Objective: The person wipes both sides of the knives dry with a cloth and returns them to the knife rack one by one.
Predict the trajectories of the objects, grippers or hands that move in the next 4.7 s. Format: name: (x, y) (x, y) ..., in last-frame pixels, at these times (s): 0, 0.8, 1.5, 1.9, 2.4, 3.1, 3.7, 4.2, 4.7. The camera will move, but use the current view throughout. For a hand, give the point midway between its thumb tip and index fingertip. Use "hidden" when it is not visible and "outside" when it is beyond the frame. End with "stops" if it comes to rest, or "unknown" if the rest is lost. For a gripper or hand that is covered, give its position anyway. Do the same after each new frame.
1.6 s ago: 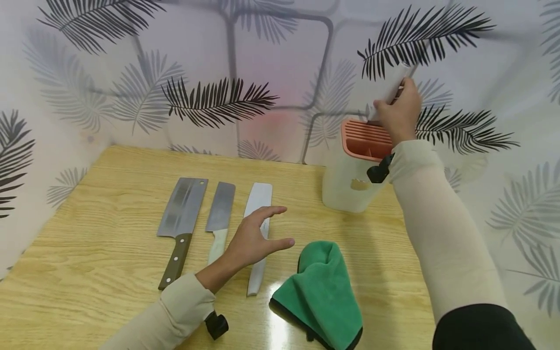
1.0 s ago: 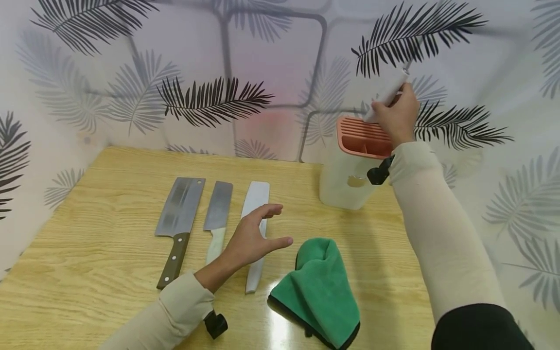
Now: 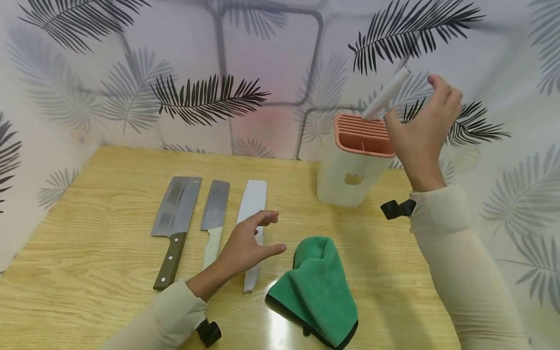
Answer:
all-white cleaver: (253, 226) (253, 226) (256, 227) (265, 224) (274, 209) (273, 194) (275, 199) (264, 194) (268, 196)
left hand: (284, 225) (258, 217) (255, 218) (254, 218) (263, 226) (283, 241) (287, 238) (282, 236) (282, 237)
right hand: (397, 101) (264, 239) (268, 246) (270, 240) (279, 227) (276, 215) (279, 221) (312, 248) (327, 264)

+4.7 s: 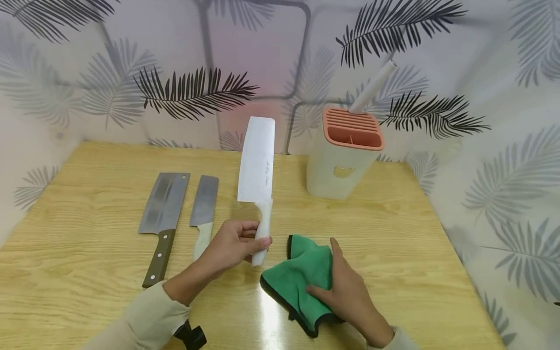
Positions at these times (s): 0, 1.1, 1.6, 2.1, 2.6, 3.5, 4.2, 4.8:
all-white cleaver: (257, 191) (263, 188) (266, 196) (264, 199) (266, 192) (264, 198) (252, 181) (247, 169)
green cloth with black trim: (303, 282) (247, 181) (265, 126) (252, 174) (251, 172) (263, 189) (277, 219) (272, 254)
left hand: (272, 232) (273, 229) (273, 241) (269, 234) (270, 231) (267, 234) (264, 228) (260, 214)
right hand: (317, 257) (263, 188) (279, 135) (268, 179) (264, 173) (273, 184) (281, 219) (278, 242)

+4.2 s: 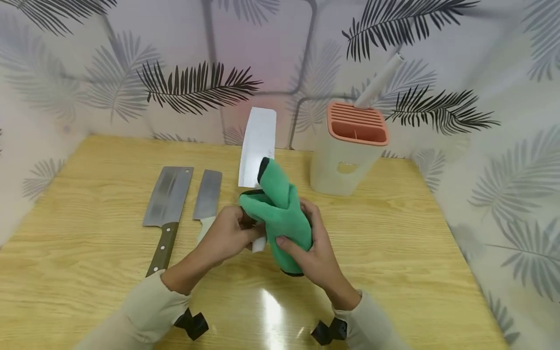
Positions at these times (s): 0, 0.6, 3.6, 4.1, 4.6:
all-white cleaver: (255, 177) (251, 166) (272, 183) (276, 195) (271, 179)
green cloth with black trim: (280, 217) (276, 251) (302, 186) (303, 155) (285, 193)
left hand: (268, 224) (263, 210) (278, 229) (280, 243) (277, 228)
right hand: (284, 216) (281, 238) (305, 184) (312, 157) (296, 189)

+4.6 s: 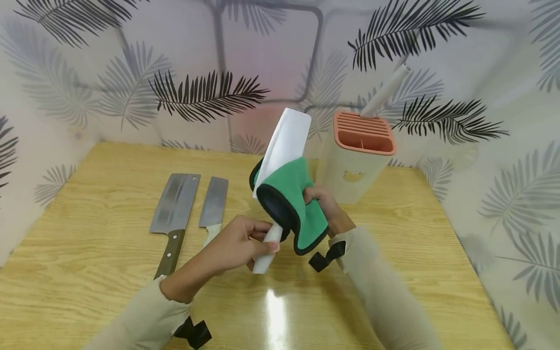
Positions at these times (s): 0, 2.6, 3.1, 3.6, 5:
all-white cleaver: (277, 186) (287, 191) (273, 176) (277, 169) (267, 170)
green cloth with black trim: (291, 200) hidden hidden hidden (285, 295)
left hand: (282, 234) (284, 238) (277, 219) (278, 209) (273, 207)

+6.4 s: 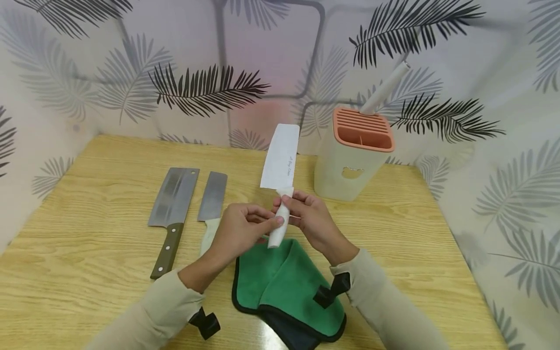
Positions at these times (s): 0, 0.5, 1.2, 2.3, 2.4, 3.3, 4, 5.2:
all-white cleaver: (280, 182) (297, 177) (292, 192) (300, 213) (300, 215) (313, 195) (323, 184) (414, 54)
left hand: (281, 215) (273, 211) (270, 208) (258, 215) (254, 214) (272, 216) (290, 213) (275, 196)
right hand: (282, 195) (305, 190) (314, 197) (318, 210) (318, 210) (355, 161) (342, 141) outside

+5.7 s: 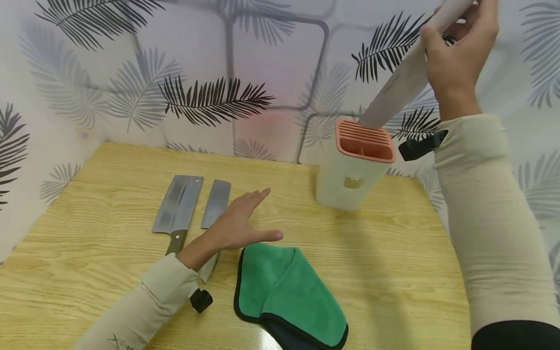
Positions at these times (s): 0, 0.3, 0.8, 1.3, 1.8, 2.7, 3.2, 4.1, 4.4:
all-white cleaver: (412, 71) (411, 71) (391, 95) (375, 117) (367, 122) stops
small steel knife with cream handle: (212, 221) (212, 221) (212, 221) (212, 221) (212, 221) (212, 221) (212, 221) (223, 223) (236, 219)
left hand: (278, 207) (277, 207) (276, 208) (276, 210) (274, 213) (250, 217) (224, 219) (221, 219) (220, 213)

